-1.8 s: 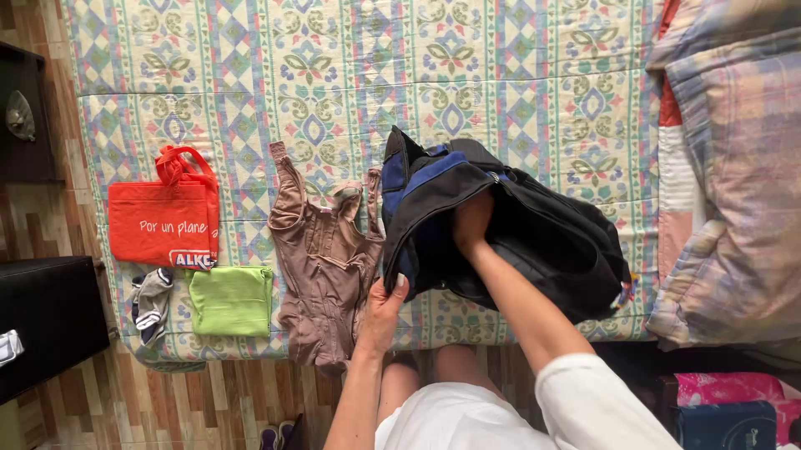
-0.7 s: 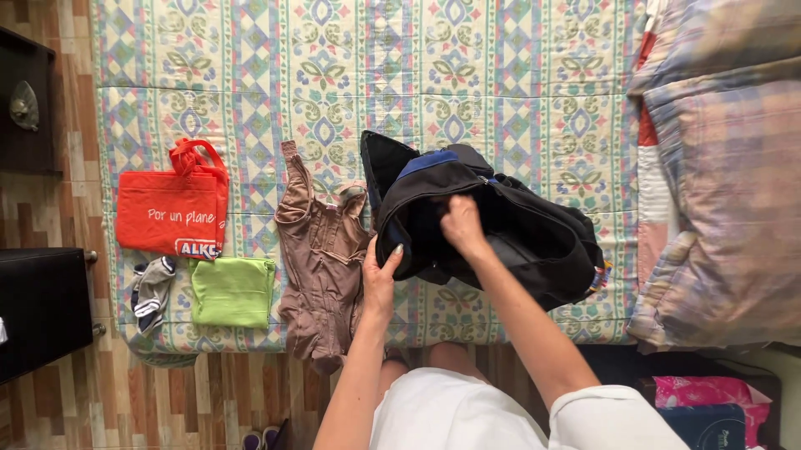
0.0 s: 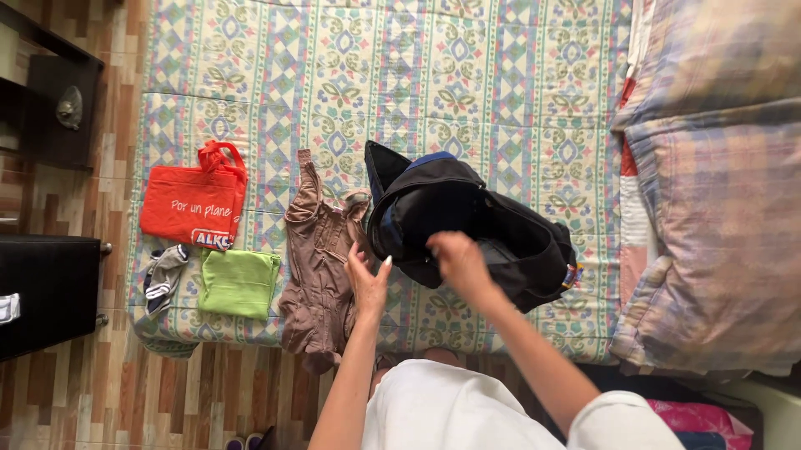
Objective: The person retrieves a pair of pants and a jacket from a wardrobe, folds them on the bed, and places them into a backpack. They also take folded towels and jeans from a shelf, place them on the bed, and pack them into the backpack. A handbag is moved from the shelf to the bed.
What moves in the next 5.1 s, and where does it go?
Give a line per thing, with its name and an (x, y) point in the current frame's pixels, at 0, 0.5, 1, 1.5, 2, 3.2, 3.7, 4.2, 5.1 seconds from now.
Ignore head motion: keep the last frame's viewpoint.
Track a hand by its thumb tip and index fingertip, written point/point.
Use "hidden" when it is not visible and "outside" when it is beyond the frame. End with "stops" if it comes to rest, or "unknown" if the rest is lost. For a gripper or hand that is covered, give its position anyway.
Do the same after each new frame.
left hand: (392, 261)/(357, 244) (373, 381)/(361, 365) (350, 441)/(343, 420) outside outside outside outside outside outside
right hand: (443, 253)/(427, 245) (389, 363)/(382, 368) outside outside outside outside outside outside outside

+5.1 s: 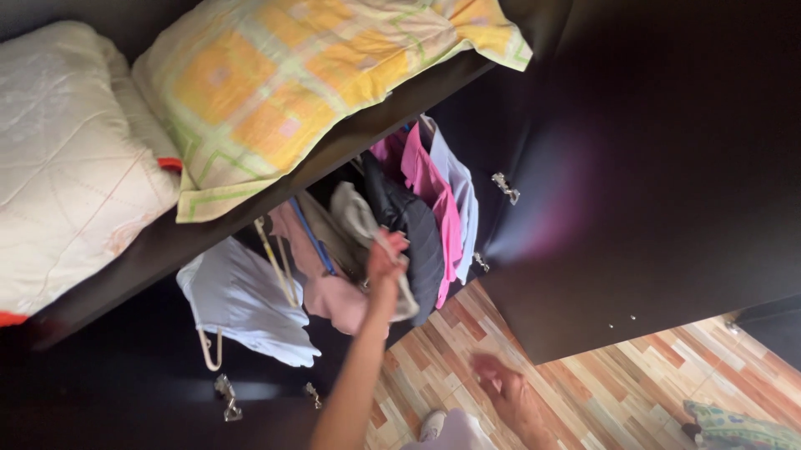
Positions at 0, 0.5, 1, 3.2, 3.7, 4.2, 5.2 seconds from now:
light grey Rochester sweatshirt: (369, 238) (453, 321) outside hidden hidden (411, 389) (483, 396)
white plastic hanger: (394, 269) (489, 332) (556, 411) (348, 210) (343, 205) (325, 202) (325, 202)
left hand: (405, 261)/(386, 231) (508, 371)/(504, 345) (500, 400)/(480, 404) unknown
right hand: (481, 376)/(473, 356) (517, 364)/(516, 365) outside (329, 185)/(327, 184) (322, 198)/(326, 201) (349, 236)/(352, 217) (578, 407)/(571, 393)

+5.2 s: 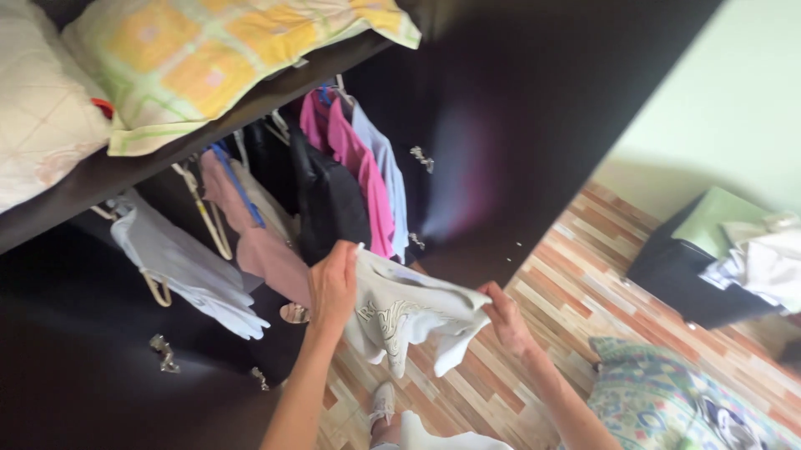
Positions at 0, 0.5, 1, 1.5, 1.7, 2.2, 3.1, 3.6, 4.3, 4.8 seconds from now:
light grey Rochester sweatshirt: (407, 312) (472, 334) (513, 322) (535, 322) (542, 325) (565, 356) (592, 384) (607, 402) (626, 387) (615, 361)
left hand: (353, 249)/(358, 252) (387, 298)/(392, 284) (419, 259)/(415, 254) (435, 226)/(431, 222) (465, 245)/(457, 245) (572, 301)/(568, 305) (586, 352)/(584, 329) (592, 356)/(584, 342) (656, 336)/(641, 320) (706, 355)/(684, 312)
right hand: (480, 308)/(475, 299) (548, 320)/(551, 302) (662, 308)/(665, 300) (685, 308)/(682, 306) (669, 294)/(671, 315) (586, 299)/(584, 310) (612, 343)/(606, 345) (622, 350)/(615, 345) (658, 368)/(683, 367) (599, 379)/(618, 359)

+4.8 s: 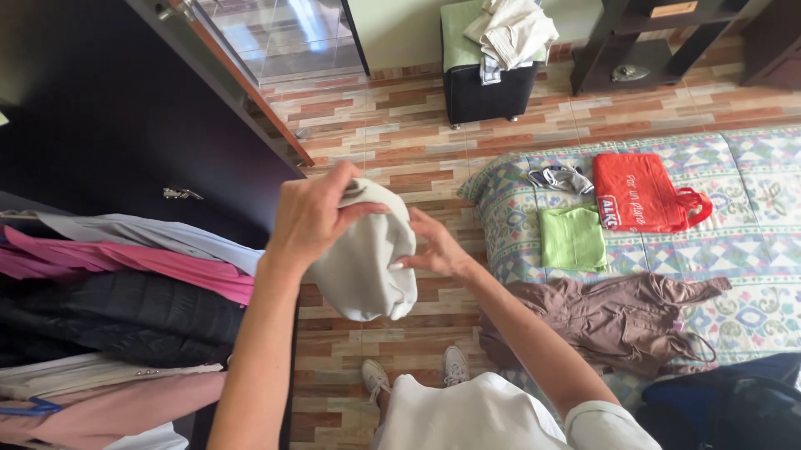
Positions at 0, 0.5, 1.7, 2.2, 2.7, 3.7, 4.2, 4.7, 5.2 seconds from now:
light grey Rochester sweatshirt: (367, 256) (332, 214) (777, 293) (752, 323) (575, 303) (553, 298) (555, 298) (545, 309) (535, 314)
left hand: (386, 208)/(355, 186) (262, 132)/(238, 104) (741, 117)/(711, 98) (620, 206)/(647, 204) (471, 263)/(486, 268) (502, 330)/(492, 331) (486, 334)/(481, 339) (508, 324)/(488, 318) (498, 308)/(497, 310)
right hand: (389, 268)/(391, 240) (417, 285)/(427, 269) outside outside outside (645, 281)/(650, 285) (664, 313)/(682, 323) (579, 344)/(579, 350) outside

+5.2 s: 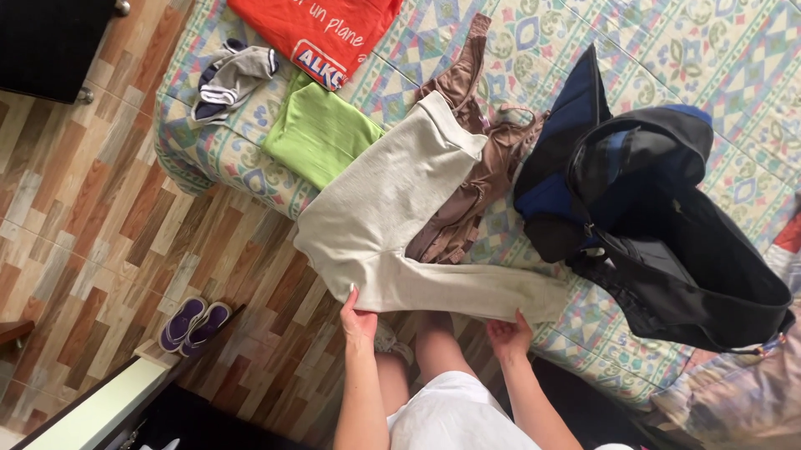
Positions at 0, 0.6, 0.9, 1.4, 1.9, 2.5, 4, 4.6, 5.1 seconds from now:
light grey Rochester sweatshirt: (386, 231) (390, 231) (396, 214) (375, 207) (380, 187) (385, 179) (379, 172) (415, 160) (422, 164)
left hand: (352, 282)/(355, 277) (343, 293)/(311, 292) (339, 287)/(346, 272) (363, 230)/(371, 239) (339, 242)/(324, 227) (362, 180)/(376, 184) (347, 219)/(304, 224) (405, 205)/(361, 200) (418, 183)/(400, 182)
right hand: (516, 308)/(505, 313) (564, 295)/(562, 300) (518, 263)/(484, 257) (434, 171)/(411, 152) (453, 90)/(434, 83) (336, 221)/(346, 198) (350, 197)/(339, 182) (482, 133)/(482, 139) (472, 161)/(435, 164)

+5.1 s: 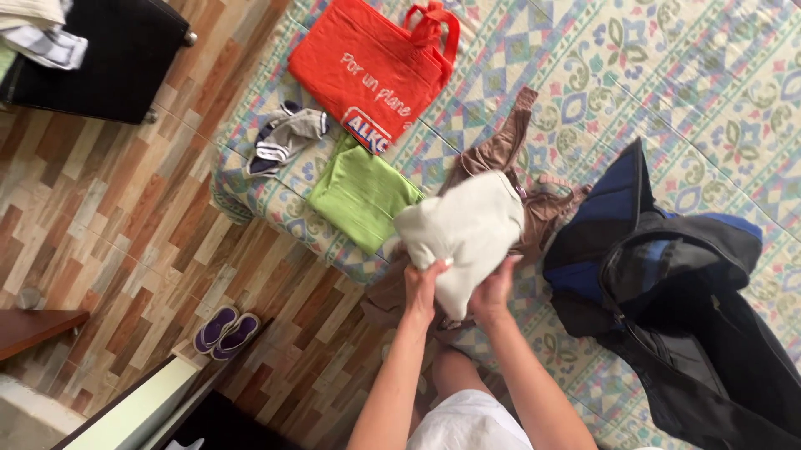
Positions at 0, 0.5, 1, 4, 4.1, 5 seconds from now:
light grey Rochester sweatshirt: (461, 238) (381, 219) (379, 216) hidden hidden hidden
dark wardrobe door: (163, 400) (163, 400) (163, 400) outside outside outside
left hand: (456, 261)/(437, 250) (369, 258)/(339, 251) (369, 270)/(350, 219) unknown
right hand: (512, 243)/(473, 234) (414, 217)/(430, 189) (385, 240)/(368, 208) outside outside outside

